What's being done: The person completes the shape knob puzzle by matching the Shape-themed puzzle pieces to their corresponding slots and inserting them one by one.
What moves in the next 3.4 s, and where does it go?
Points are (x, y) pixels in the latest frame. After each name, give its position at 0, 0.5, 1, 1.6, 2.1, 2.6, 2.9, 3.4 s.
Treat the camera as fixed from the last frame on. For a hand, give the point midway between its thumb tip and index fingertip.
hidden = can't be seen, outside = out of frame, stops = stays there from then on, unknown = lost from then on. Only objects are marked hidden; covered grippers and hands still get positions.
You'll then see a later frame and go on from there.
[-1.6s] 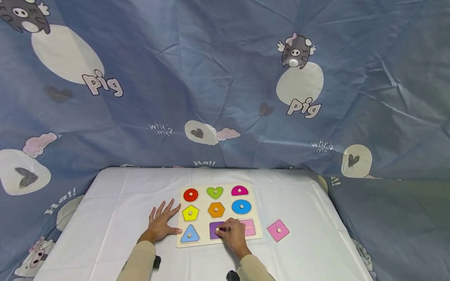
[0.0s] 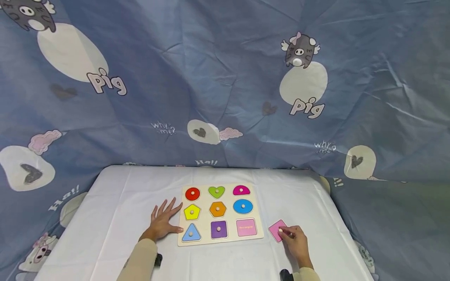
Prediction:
pink rectangle puzzle piece: (279, 230) (279, 230) (277, 229) (266, 227) (252, 226) (246, 227) (246, 227) hidden
right hand: (276, 230) (276, 230) (273, 228) (261, 226) (247, 225) (241, 226) (240, 226) unknown

